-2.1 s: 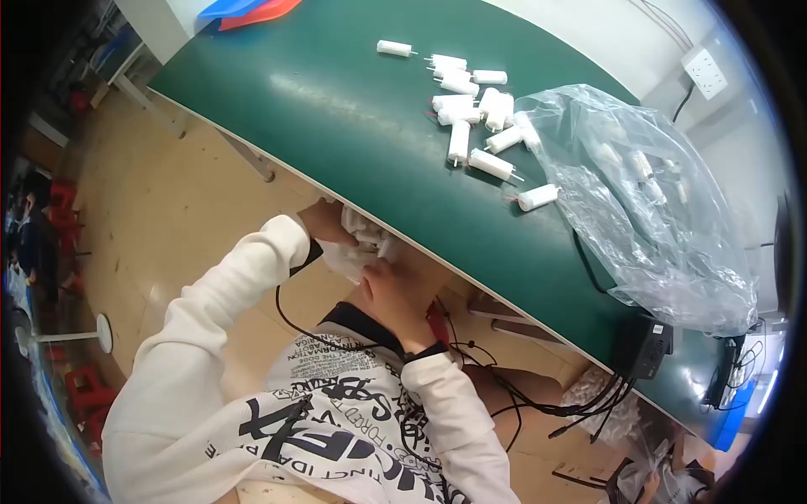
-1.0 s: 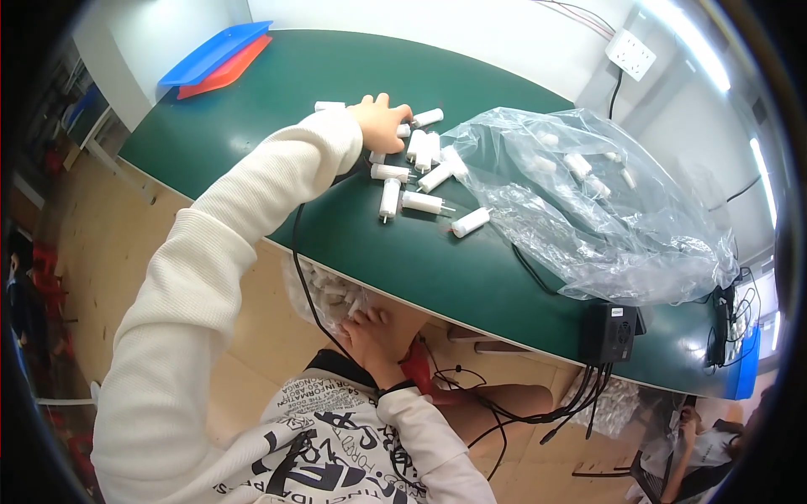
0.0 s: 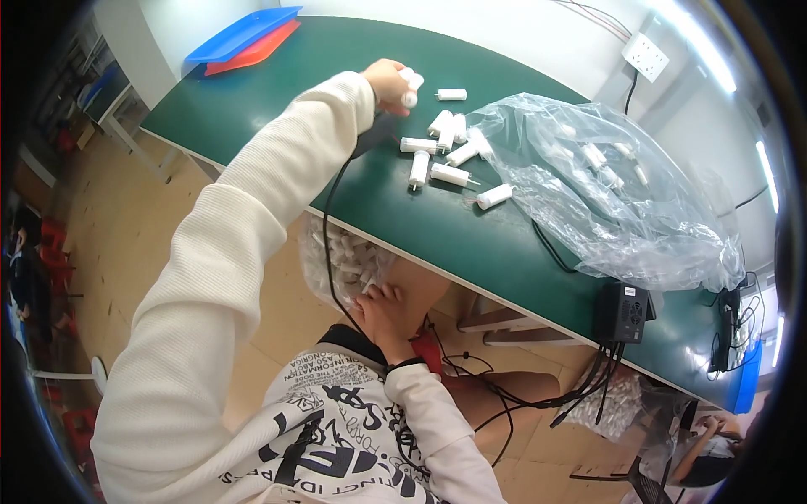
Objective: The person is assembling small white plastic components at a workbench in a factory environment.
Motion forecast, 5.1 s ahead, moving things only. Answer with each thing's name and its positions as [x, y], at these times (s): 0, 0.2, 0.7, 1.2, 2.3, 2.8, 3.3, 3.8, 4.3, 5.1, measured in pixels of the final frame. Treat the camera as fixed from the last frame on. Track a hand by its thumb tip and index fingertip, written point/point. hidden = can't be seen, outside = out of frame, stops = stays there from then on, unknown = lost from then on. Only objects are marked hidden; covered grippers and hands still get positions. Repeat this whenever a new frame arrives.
handful of white plastic cylinders: [409, 86] [390, 73] [350, 243] hidden hidden hidden hidden hidden hidden hidden
handful of white plastic cylinders: [429, 163] [429, 163] [429, 163] [429, 163] [435, 163] [427, 149] [356, 163] [357, 253] hidden hidden
left hand: [416, 93]/[418, 81] [405, 77]/[419, 67] [351, 249]/[352, 223] [312, 282]/[327, 270] [446, 189]/[452, 141] [419, 165]/[425, 142] [364, 173]/[368, 177] [355, 251]/[362, 233] [355, 272]/[363, 252] [472, 156]/[469, 110]

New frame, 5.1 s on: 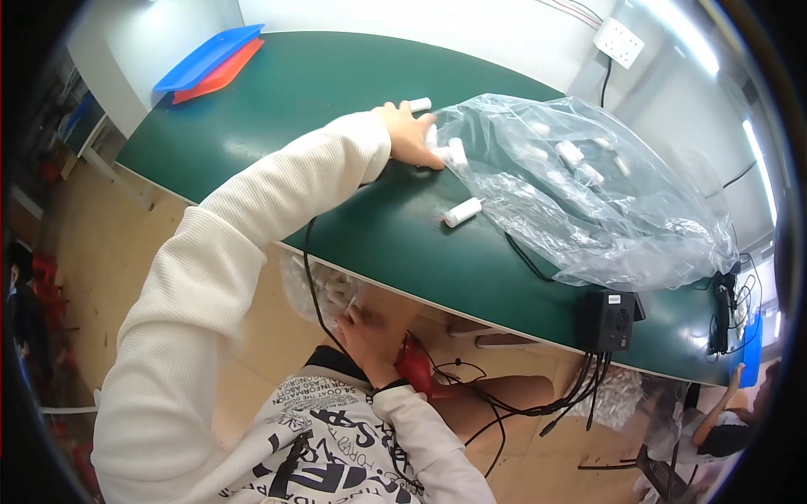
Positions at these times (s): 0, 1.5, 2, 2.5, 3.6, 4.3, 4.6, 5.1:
small clear bag filled with white parts: [322, 289] [321, 289] [332, 319] [323, 294] [325, 295] [329, 293] [324, 288] [315, 272]
handful of white plastic cylinders: hidden [442, 159] [442, 159] [446, 176] [367, 246] hidden hidden hidden
left hand: [436, 167]/[430, 117] [347, 275]/[354, 264] [429, 288]/[441, 213] [443, 196]/[457, 170] [347, 257]/[375, 239] [327, 287]/[330, 255] [322, 310]/[320, 294] [386, 391]/[376, 380]
right hand: [339, 329]/[343, 324] [340, 331]/[343, 325] [341, 326]/[345, 318] [336, 329]/[338, 321] [341, 329]/[343, 324] [343, 332]/[346, 321] [344, 346]/[348, 330] [327, 405]/[320, 400]

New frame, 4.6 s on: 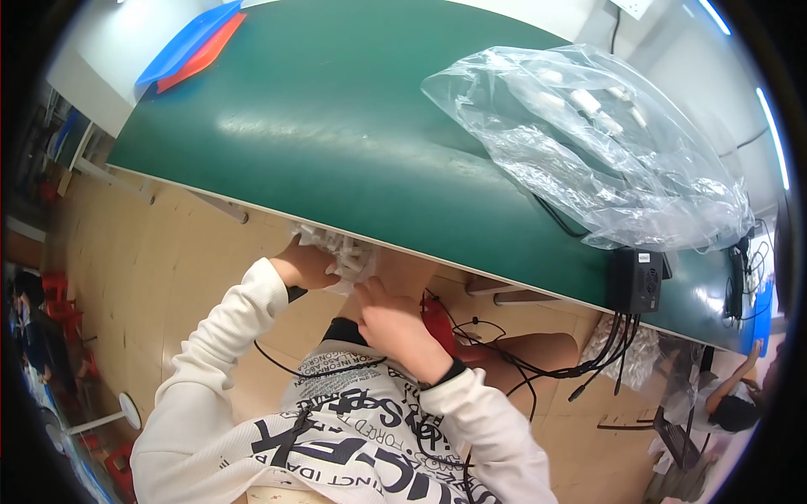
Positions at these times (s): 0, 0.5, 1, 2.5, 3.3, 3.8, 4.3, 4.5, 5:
large clear plastic bag: [593, 149] [593, 149] [593, 149] [602, 123] [585, 113] stops
small clear bag filled with white parts: [338, 256] [327, 240] [357, 247] hidden hidden hidden hidden hidden hidden
white plastic cylinder with wires: [585, 102] [585, 102] [585, 102] [575, 99] [528, 107] [535, 115] [521, 107] [523, 111] [524, 117]
left hand: [338, 279]/[333, 262] [411, 359]/[400, 348] [343, 367]/[348, 348] [499, 117]/[473, 49] [502, 89]/[517, 95] [522, 115]/[530, 103] [529, 118]/[520, 98] [527, 124]/[514, 106] [527, 135]/[513, 114]
right hand: [364, 316]/[367, 298] [353, 392]/[345, 386] [451, 404]/[444, 398] [579, 122]/[591, 109] [533, 95]/[515, 125] [539, 96]/[522, 124] [534, 95]/[503, 112] [528, 96]/[505, 126] [529, 97]/[516, 133]

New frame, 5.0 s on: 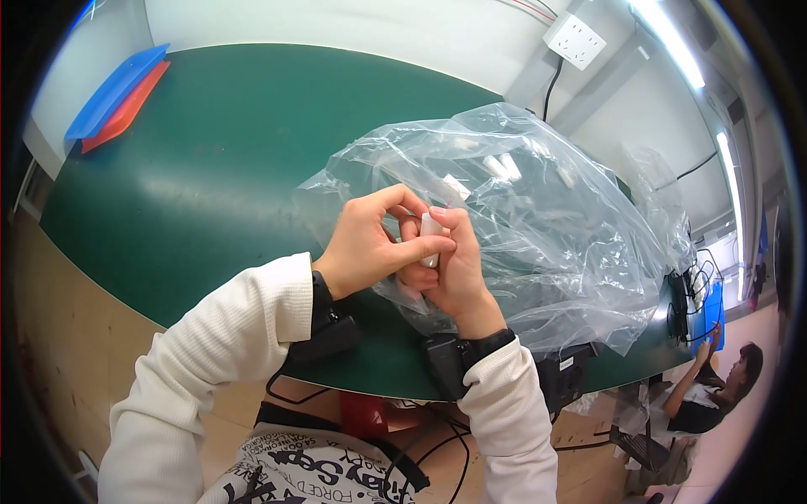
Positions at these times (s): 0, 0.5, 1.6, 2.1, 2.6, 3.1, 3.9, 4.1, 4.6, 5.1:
large clear plastic bag: [498, 227] [498, 227] [498, 227] [498, 227] [498, 227] [498, 227] [498, 227] [498, 227] [498, 227] [516, 232]
white plastic cylinder with wires: [430, 238] [431, 228] [441, 232] [430, 237] [413, 181] [430, 196] [285, 101] [306, 150] [275, 159] [275, 159]
white plastic cylinder with wires: [496, 168] [496, 168] [496, 168] [496, 168] [496, 168] [496, 168] [496, 168] [496, 168] [490, 165] [452, 210]
white plastic cylinder with wires: [511, 166] [511, 166] [511, 166] [511, 166] [511, 166] [511, 166] [511, 166] [511, 166] [486, 181] [457, 199]
left hand: [436, 246]/[423, 218] [438, 230]/[430, 212] [441, 247]/[438, 232] [441, 245]/[429, 216] [411, 187]/[415, 166] [418, 207]/[423, 176] [286, 115]/[291, 91] [300, 165]/[307, 151] [407, 225]/[401, 217] [406, 181]/[396, 110]
right hand: [440, 204]/[423, 249] [444, 194]/[409, 228] [454, 190]/[422, 246] [438, 201]/[424, 248] [453, 191]/[429, 182] [458, 203]/[454, 195] [489, 188]/[496, 162] [481, 181]/[499, 146] [477, 169]/[492, 156] [441, 195]/[442, 194]

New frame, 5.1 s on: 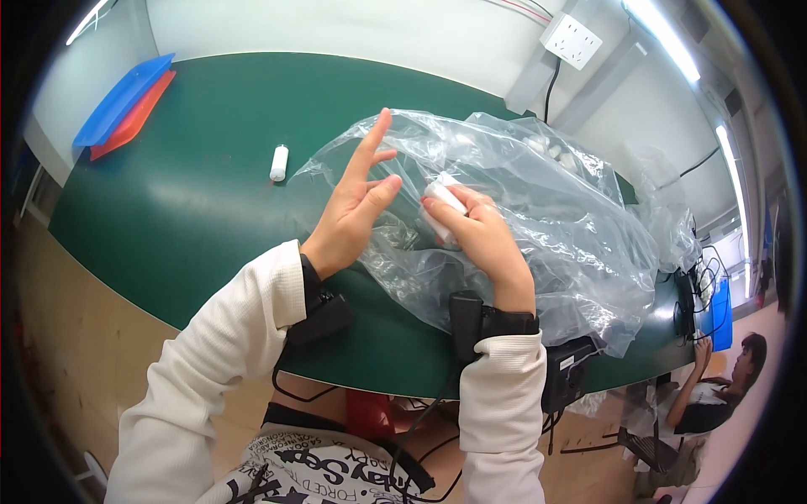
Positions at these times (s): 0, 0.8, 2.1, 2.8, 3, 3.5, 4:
white plastic cylinder with wires: [439, 209] [392, 191] [371, 232] [384, 227] [376, 227] [368, 196] [366, 199]
white plastic cylinder with wires: [449, 199] [445, 186] [440, 215] [454, 218] [444, 217] [420, 203] [422, 189]
left hand: [399, 183]/[388, 116] [399, 189]/[411, 173] [389, 195]/[393, 219] [386, 175]/[412, 204] [373, 173]/[400, 205] [405, 198]/[398, 166] [404, 201]/[403, 173]
right hand: [435, 197]/[438, 196] [451, 174]/[423, 159] [462, 182]/[442, 218] [476, 187]/[458, 220] [474, 185]/[439, 210] [411, 215]/[423, 187] [467, 182]/[456, 177]

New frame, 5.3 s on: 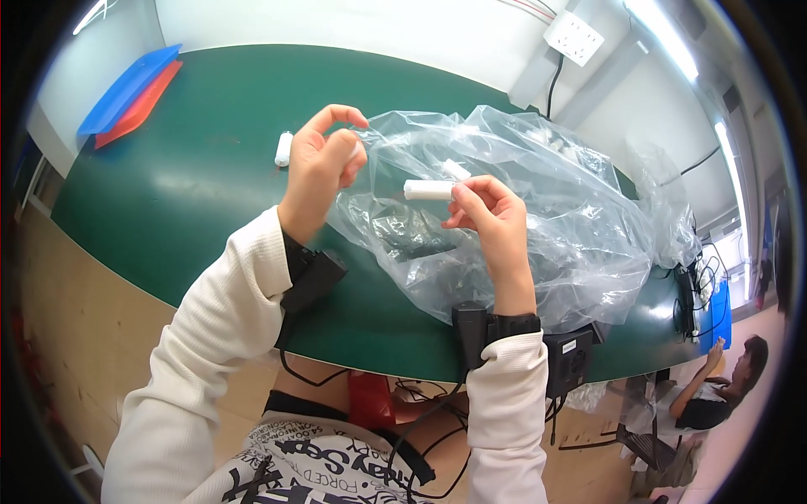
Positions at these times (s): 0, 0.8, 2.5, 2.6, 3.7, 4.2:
large clear plastic bag: [502, 220] [502, 220] [536, 192] [537, 200] [576, 200] [556, 202]
white plastic cylinder with wires: hidden [234, 159] [214, 162] stops
white plastic cylinder with wires: [430, 190] [237, 162] stops
left hand: [361, 140]/[368, 132] [240, 164]/[228, 150] [529, 364]/[563, 329] [533, 357]/[570, 322] [490, 185]/[545, 115] [437, 189]/[480, 136]
right hand: [458, 187]/[454, 188] [530, 173]/[555, 154] [626, 85]/[613, 33] [622, 82]/[611, 29] [531, 143]/[546, 135] [538, 145]/[550, 134]

